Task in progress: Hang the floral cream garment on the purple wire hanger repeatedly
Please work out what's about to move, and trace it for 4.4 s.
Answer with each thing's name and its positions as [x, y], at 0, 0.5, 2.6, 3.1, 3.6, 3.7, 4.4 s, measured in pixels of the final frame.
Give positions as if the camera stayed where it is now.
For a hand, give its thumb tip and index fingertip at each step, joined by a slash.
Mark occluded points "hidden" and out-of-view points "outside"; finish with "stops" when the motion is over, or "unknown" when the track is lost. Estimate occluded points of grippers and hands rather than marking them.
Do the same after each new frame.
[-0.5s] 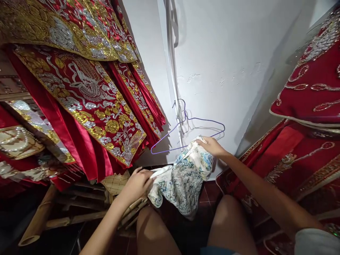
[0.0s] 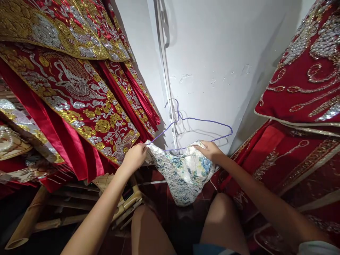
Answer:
floral cream garment: [183, 172] [174, 174] hidden hidden [164, 165] [163, 166] [175, 153]
purple wire hanger: [185, 135] [182, 133] hidden [167, 131] stops
left hand: [148, 147]/[149, 150] [154, 135]/[156, 130] unknown
right hand: [194, 146]/[196, 151] [200, 164]/[197, 137] unknown

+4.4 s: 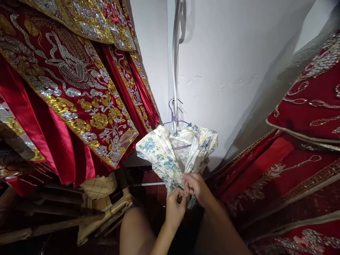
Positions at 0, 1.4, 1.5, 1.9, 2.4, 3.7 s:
floral cream garment: [177, 157] [180, 161] [182, 167] [190, 182] [186, 211] [174, 177]
purple wire hanger: [176, 133] [176, 133] [176, 133] [176, 133] [176, 133] [186, 136]
left hand: [185, 194]/[185, 200] [142, 158]/[143, 156] [150, 166]/[150, 164] [178, 168]/[180, 172] [180, 202]/[184, 197] [155, 136]/[157, 130]
right hand: [181, 171]/[183, 182] [178, 176]/[181, 187] [183, 178]/[186, 189] [195, 178]/[193, 187] [185, 194]/[182, 189] [192, 154]/[190, 155]

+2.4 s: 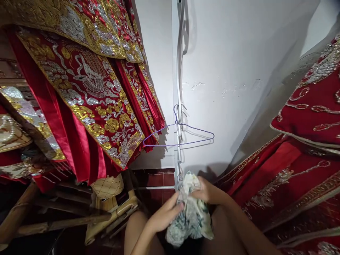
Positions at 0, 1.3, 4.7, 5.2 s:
floral cream garment: [190, 212] [179, 179] [172, 168] [169, 168]
purple wire hanger: [178, 135] [189, 139] [176, 138] [176, 138]
left hand: [184, 204]/[188, 200] [160, 138]/[162, 133] [165, 184]/[161, 177] [170, 188]/[166, 181]
right hand: [189, 195]/[186, 190] [196, 156]/[194, 157] [218, 172]/[215, 174] [184, 179]/[189, 191]

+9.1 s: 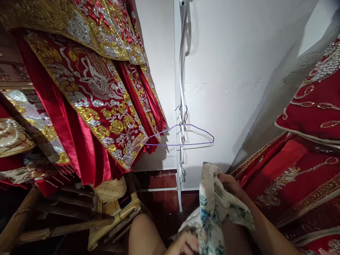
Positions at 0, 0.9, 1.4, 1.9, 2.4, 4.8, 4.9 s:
floral cream garment: [215, 209] [187, 190] [181, 190] [184, 181] [178, 185] hidden hidden
purple wire hanger: [180, 135] [179, 138] [187, 140] [197, 139] [199, 140] hidden hidden
left hand: [191, 250]/[198, 241] [158, 201]/[153, 210] [152, 188]/[152, 192] [162, 154]/[159, 161] [173, 135]/[173, 132] unknown
right hand: [215, 182]/[219, 186] [196, 152]/[188, 142] [201, 160]/[191, 151] [202, 151]/[204, 156] [200, 161]/[192, 159] [242, 240]/[214, 220] [246, 245]/[219, 216]

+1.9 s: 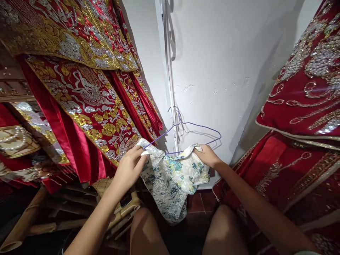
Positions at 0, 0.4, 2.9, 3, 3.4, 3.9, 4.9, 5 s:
floral cream garment: [171, 178] [167, 183] hidden hidden hidden [169, 175] [177, 158] [178, 158]
purple wire hanger: [181, 139] [185, 140] hidden hidden [166, 136] stops
left hand: [148, 154]/[148, 160] [162, 136]/[163, 133] unknown
right hand: [192, 150]/[194, 155] [189, 160]/[181, 158] [222, 233]/[200, 216] [227, 238]/[206, 212] [199, 203]/[194, 194] [179, 189]/[183, 203] [179, 185]/[181, 193] [179, 184]/[180, 192]

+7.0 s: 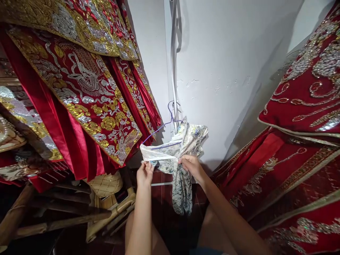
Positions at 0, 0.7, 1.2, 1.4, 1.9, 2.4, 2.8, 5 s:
floral cream garment: [180, 156] [188, 192] [177, 192] [185, 209] [172, 191] [175, 179] [173, 173] [188, 156]
purple wire hanger: [171, 133] [171, 133] [171, 133] [171, 133] [171, 133] [171, 133] [179, 136] [186, 124]
left hand: [148, 160]/[147, 165] [192, 169]/[194, 171] [176, 193]/[177, 180] [169, 230]/[166, 221] [149, 186]/[150, 187] [146, 175]/[149, 174] [146, 164]/[148, 163] [149, 136]/[150, 137]
right hand: [180, 159]/[181, 165] [182, 182]/[182, 179] [181, 165]/[180, 172] [197, 203]/[188, 192] [188, 168]/[189, 169] [184, 145]/[181, 143] [187, 143]/[194, 148] [228, 118]/[206, 120]

